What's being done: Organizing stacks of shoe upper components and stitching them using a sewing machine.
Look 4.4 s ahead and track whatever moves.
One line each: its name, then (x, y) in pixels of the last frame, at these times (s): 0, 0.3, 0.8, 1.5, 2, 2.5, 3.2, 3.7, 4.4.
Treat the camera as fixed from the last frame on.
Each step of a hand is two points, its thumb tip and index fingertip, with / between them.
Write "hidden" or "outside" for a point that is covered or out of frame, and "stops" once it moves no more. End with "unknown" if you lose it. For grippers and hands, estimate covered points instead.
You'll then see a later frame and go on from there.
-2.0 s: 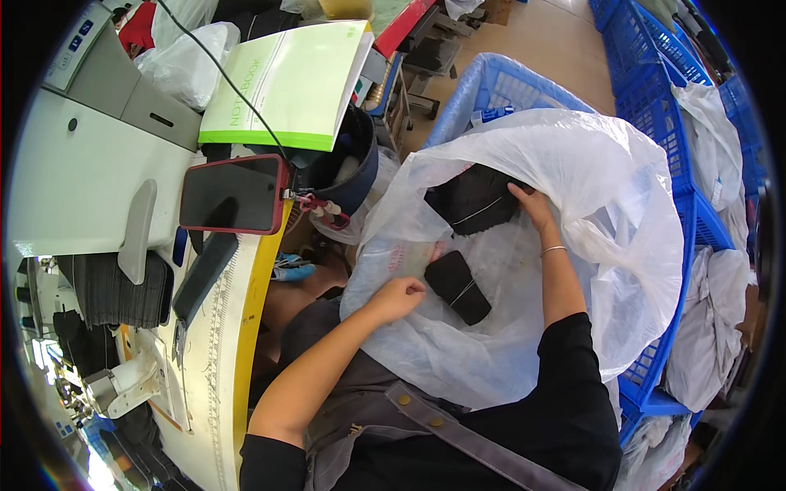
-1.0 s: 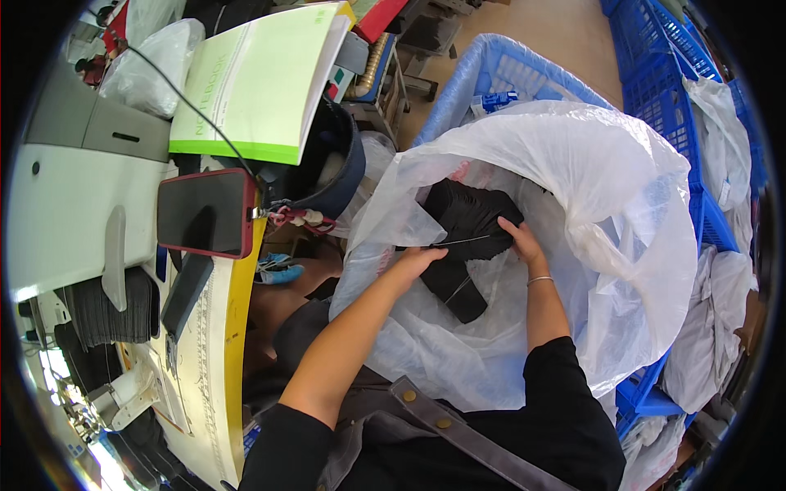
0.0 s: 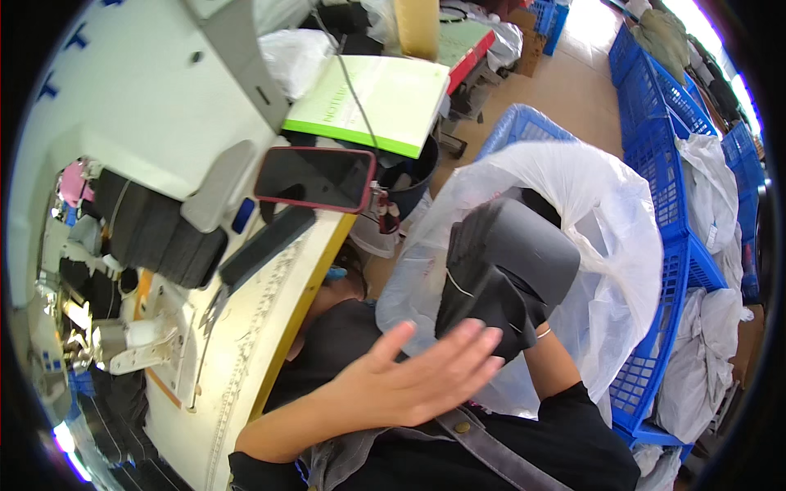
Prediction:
banded stack of black shoe upper pieces: (504, 275) (381, 327) (307, 455) (213, 408) (212, 401) (169, 442) (195, 378) (180, 397) (172, 386)
left hand: (462, 378)/(491, 354) (334, 470)/(343, 460) outside/(212, 452) (217, 453)/(188, 454) (235, 454)/(200, 452) outside/(190, 489) (252, 419)/(251, 399) (240, 413)/(177, 396) (224, 397)/(148, 375)
right hand: (524, 274)/(500, 266) (452, 258)/(412, 264) (322, 356)/(291, 353) (158, 361)/(188, 331) (201, 346)/(185, 323) (199, 395)/(156, 377) (173, 297)/(166, 296) (248, 405)/(179, 387) (228, 380)/(174, 378)

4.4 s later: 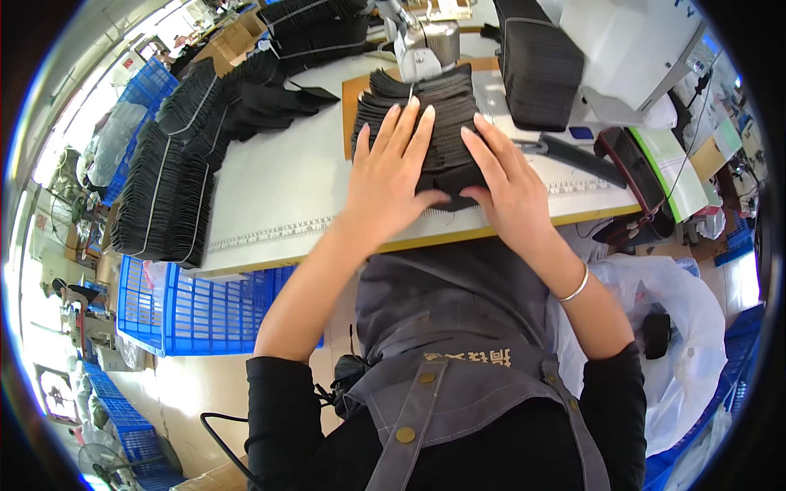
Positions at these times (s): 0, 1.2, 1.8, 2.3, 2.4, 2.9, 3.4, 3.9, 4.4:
banded stack of black shoe upper pieces: (424, 137) (429, 150) (419, 151) (422, 141) (426, 136) (427, 147) stops
left hand: (437, 199)/(421, 104) (400, 136)/(373, 102) (383, 124)/(355, 105) (446, 197)/(451, 132) (446, 203)/(455, 138) (445, 221)/(449, 157) (432, 190)/(445, 159) (428, 220)/(441, 153) (423, 206)/(438, 152)
right hand: (473, 193)/(470, 135) (457, 196)/(472, 136) (457, 193)/(469, 133) (478, 199)/(496, 135) (493, 207)/(514, 145) (493, 237)/(512, 176) (498, 231)/(498, 195) (496, 241)/(511, 226) (492, 248)/(511, 229)

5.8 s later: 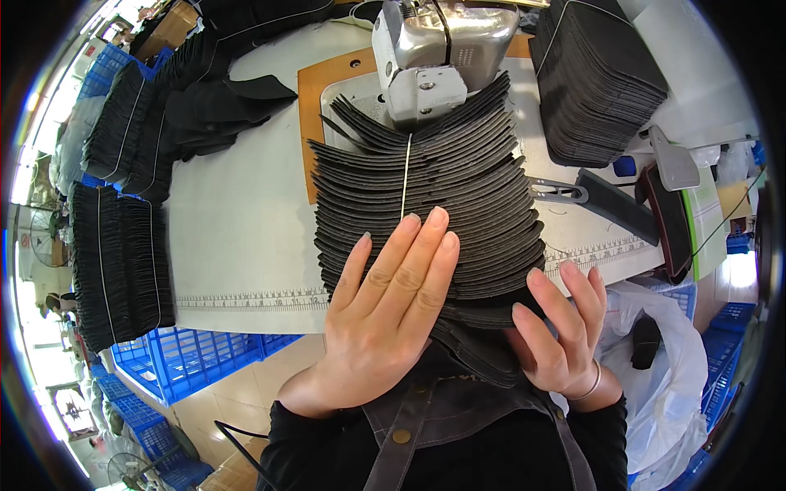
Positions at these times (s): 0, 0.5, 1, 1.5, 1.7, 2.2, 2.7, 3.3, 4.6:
left hand: (426, 286)/(446, 238) (423, 287)/(444, 236) (420, 287)/(445, 235) (437, 314)/(456, 301) (438, 316)/(451, 309) (435, 317)/(445, 311) (434, 315)/(444, 309) (414, 309)/(460, 289) (419, 311)/(459, 291)
right hand: (519, 319)/(521, 312) (515, 316)/(518, 314) (513, 318)/(519, 315) (524, 302)/(539, 266) (523, 287)/(525, 263) (524, 296)/(525, 289) (517, 307)/(518, 295) (516, 301)/(515, 275) (523, 273)/(521, 268)

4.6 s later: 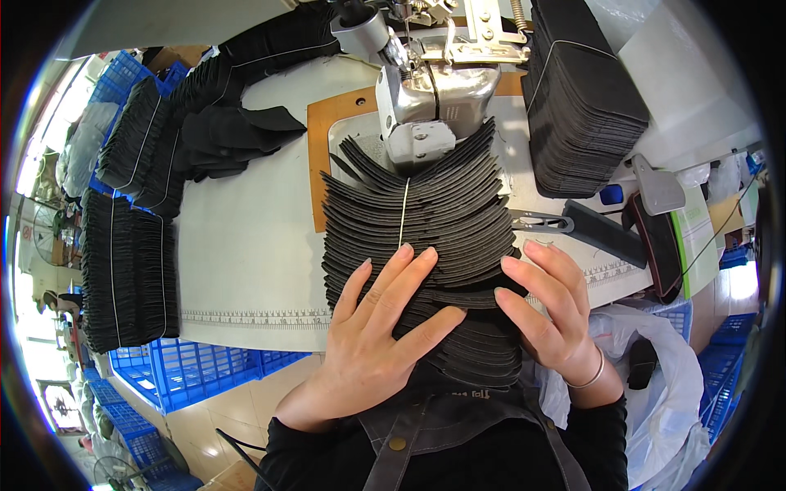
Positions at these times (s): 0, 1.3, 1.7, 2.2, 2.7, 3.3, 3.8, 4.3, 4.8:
right hand: (508, 297)/(504, 292) (508, 302)/(506, 291) (506, 304)/(506, 294) (505, 319)/(499, 295) (517, 277)/(498, 255) (513, 281)/(503, 276) (510, 285)/(503, 279) (514, 288)/(511, 263) (509, 274)/(503, 234)

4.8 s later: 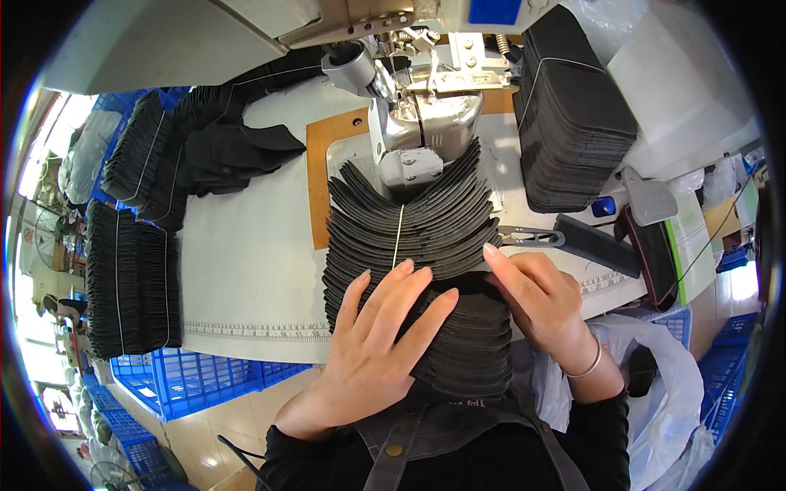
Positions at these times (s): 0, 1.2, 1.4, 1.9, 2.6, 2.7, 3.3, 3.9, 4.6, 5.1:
left hand: (405, 346)/(450, 293) (405, 340)/(449, 294) (402, 343)/(448, 292) (431, 346)/(451, 289) (416, 338)/(455, 284) (409, 334)/(457, 283) (419, 346)/(455, 287) (415, 342)/(449, 278) unknown
right hand: (500, 289)/(492, 251) (501, 287)/(499, 273) (502, 286)/(501, 260) (503, 286)/(484, 259) (499, 281)/(494, 267) (498, 281)/(494, 268) (496, 280)/(494, 269) (501, 252)/(505, 222) (504, 267)/(494, 240) (502, 260)/(504, 246)

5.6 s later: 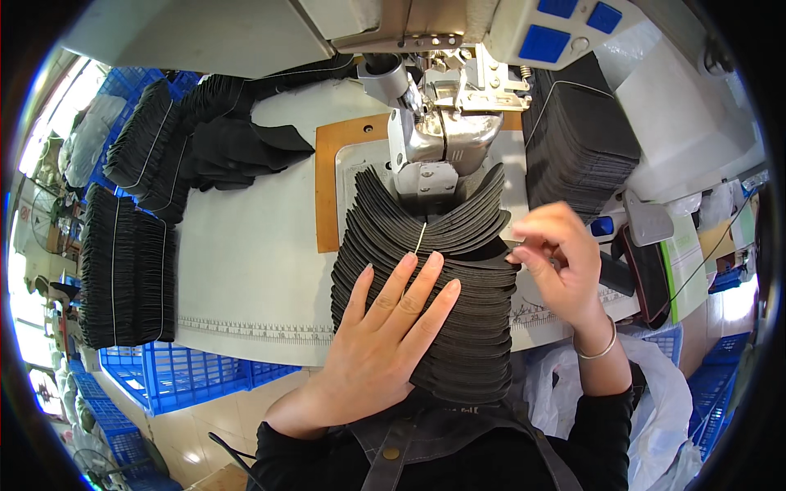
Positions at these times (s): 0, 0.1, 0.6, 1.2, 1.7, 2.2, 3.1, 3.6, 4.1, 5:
banded stack of black shoe upper pieces: (424, 284) (423, 283) (424, 281) (423, 281) (423, 282) (424, 278) (434, 266) (437, 268) (420, 287) (432, 274)
right hand: (503, 268)/(507, 239) (503, 252)/(506, 213) (507, 257)/(494, 230) (507, 254)/(502, 237) (504, 247)/(487, 212) (502, 238)/(489, 198) (553, 282)/(541, 219) (414, 419)/(409, 413) (524, 324)/(436, 320) (464, 279)/(485, 231)

